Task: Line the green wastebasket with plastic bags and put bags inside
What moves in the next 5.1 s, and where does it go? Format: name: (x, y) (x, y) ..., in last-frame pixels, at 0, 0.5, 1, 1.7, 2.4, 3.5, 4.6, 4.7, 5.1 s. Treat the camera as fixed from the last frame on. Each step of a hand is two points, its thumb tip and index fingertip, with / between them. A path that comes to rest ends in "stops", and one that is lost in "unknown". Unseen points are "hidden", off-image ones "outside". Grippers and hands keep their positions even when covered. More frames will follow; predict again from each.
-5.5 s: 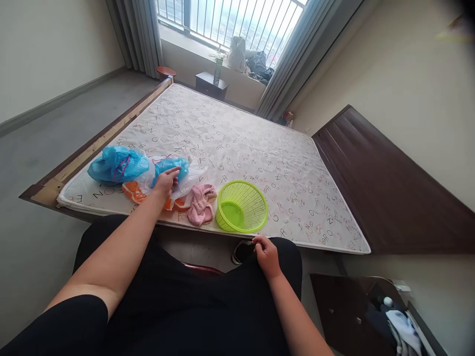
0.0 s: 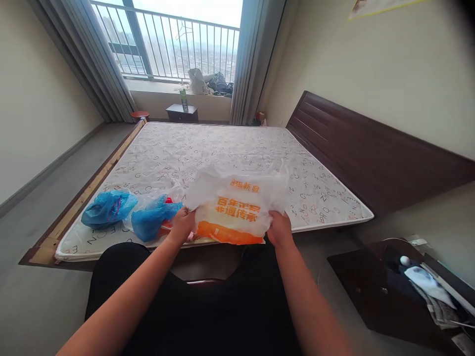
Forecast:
white plastic bag with orange print: (237, 206) (233, 190) (228, 197) (225, 208) (225, 212) (225, 214) (222, 206) (222, 208) (223, 217)
left hand: (201, 206)/(201, 205) (230, 213)/(227, 204) unknown
right hand: (270, 209)/(270, 198) (232, 206)/(231, 199) (224, 217)/(225, 203) (256, 206)/(261, 202) (236, 201)/(232, 197) (244, 226)/(242, 229) (241, 216)/(239, 212) (243, 212)/(242, 208) (240, 205)/(244, 199)

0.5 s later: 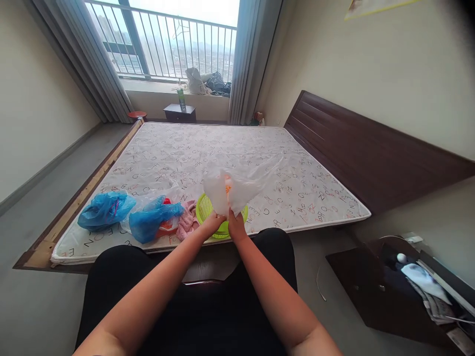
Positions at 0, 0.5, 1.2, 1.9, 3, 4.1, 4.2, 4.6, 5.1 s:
green plastic wastebasket: (215, 218) (215, 218) (215, 218) (215, 218) (215, 218) (215, 218) (215, 218) (216, 210) (186, 214)
white plastic bag with orange print: (232, 190) (226, 197) (223, 208) (223, 212) (224, 214) (220, 206) (221, 208) (222, 217) (223, 224)
right hand: (231, 206)/(230, 199) (222, 217)/(224, 203) (255, 206)/(260, 202) (234, 201)/(231, 197) (243, 226)/(241, 229) (240, 216)/(238, 212) (242, 212)/(240, 208) (239, 205)/(243, 198) (236, 195)/(236, 198)

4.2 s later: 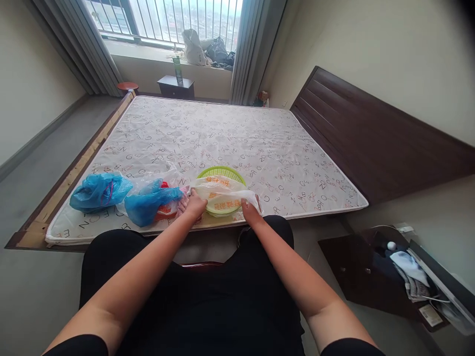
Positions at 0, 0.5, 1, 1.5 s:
green plastic wastebasket: (221, 192) (222, 201) (221, 211) (217, 213)
white plastic bag with orange print: (221, 194) (222, 204) (222, 210) (220, 212)
left hand: (204, 201)/(197, 187) (203, 213)/(194, 192) (198, 215)/(201, 192) (199, 206)/(202, 201)
right hand: (243, 199)/(241, 194) (240, 192)/(244, 185) (238, 182)/(237, 184) (238, 184)/(237, 188)

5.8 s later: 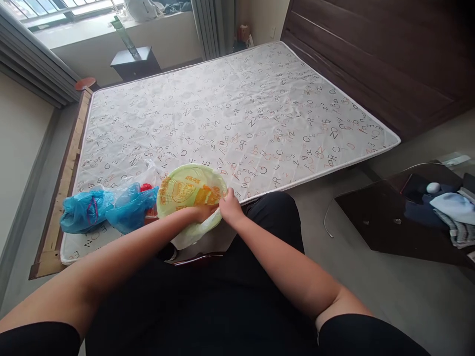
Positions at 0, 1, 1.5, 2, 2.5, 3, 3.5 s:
green plastic wastebasket: (191, 201) (191, 203) (188, 203) (187, 201) (183, 201) (182, 196) (188, 196)
white plastic bag with orange print: (191, 198) (191, 202) (188, 199) (186, 198) (181, 199) (183, 193) (189, 196)
right hand: (222, 202)/(222, 195) (220, 195)/(218, 187) (218, 194)/(217, 187) (218, 195)/(216, 189) (212, 196)/(211, 190) (206, 192)/(209, 189) (215, 190)/(217, 185)

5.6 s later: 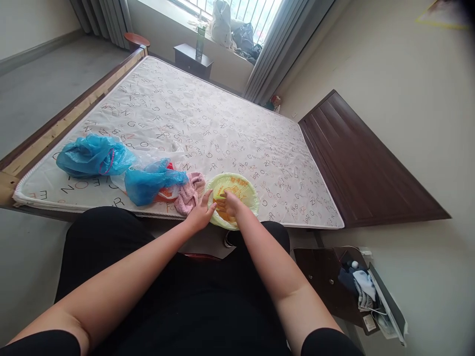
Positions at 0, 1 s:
right hand: (222, 189)/(216, 195) (254, 211)/(246, 208)

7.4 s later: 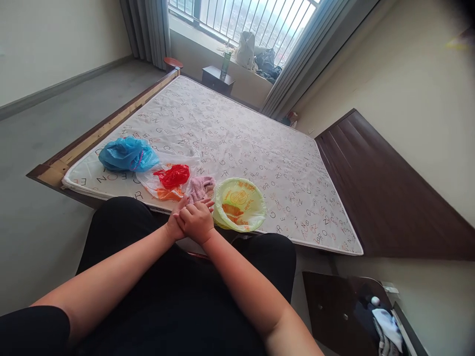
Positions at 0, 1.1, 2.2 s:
right hand: (174, 215)/(183, 216) (286, 211)/(276, 211) (260, 212)/(257, 209)

